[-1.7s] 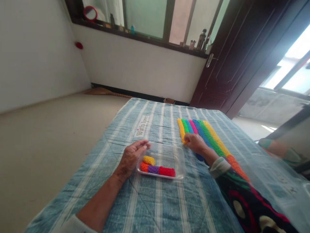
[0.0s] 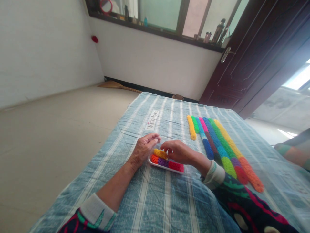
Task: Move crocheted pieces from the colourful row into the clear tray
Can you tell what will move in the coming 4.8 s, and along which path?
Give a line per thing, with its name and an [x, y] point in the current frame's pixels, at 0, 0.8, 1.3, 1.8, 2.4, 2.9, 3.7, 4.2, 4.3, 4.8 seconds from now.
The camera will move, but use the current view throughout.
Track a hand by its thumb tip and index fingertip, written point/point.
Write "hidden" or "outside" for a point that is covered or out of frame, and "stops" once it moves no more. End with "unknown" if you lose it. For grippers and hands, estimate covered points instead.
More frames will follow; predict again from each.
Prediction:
yellow crocheted piece: [194, 137] [194, 137] [194, 135] [194, 133] [193, 135] [171, 156] stops
right hand: [170, 154]/[160, 153] [197, 134]/[194, 130] [193, 137]/[191, 132] [193, 138]/[192, 132] [193, 138]/[193, 136] [173, 157]/[170, 157] [172, 155]/[163, 152] [172, 157]/[166, 155] stops

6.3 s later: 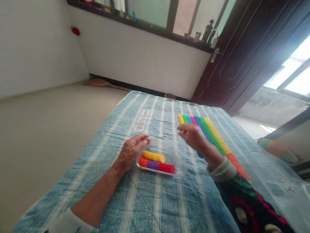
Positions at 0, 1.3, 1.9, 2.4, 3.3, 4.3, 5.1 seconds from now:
yellow crocheted piece: hidden [184, 133] [184, 133] [184, 130] [166, 159] stops
right hand: [180, 134]/[176, 131] [184, 134]/[183, 131] [185, 134]/[184, 131] [184, 134]/[184, 133] [168, 160]/[162, 159] [168, 161]/[158, 157] [174, 145]/[167, 142]

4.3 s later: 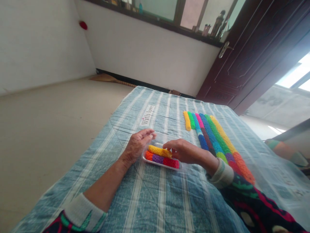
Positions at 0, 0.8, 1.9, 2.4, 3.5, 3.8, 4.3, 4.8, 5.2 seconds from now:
yellow crocheted piece: [188, 129] [188, 129] [188, 127] [187, 127] [174, 154] stops
right hand: [173, 155]/[162, 151] [178, 140]/[172, 137] [189, 129]/[187, 125] [190, 129]/[187, 127] [176, 154]/[171, 155] [175, 155]/[167, 151] stops

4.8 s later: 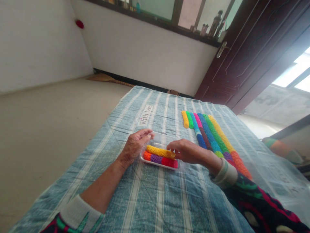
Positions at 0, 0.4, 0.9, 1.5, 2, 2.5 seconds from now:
right hand: [173, 155]/[166, 153] [172, 155]/[166, 153] [174, 155]/[167, 152] [176, 152]/[166, 151] [185, 149]/[183, 151] [192, 153]/[190, 155]

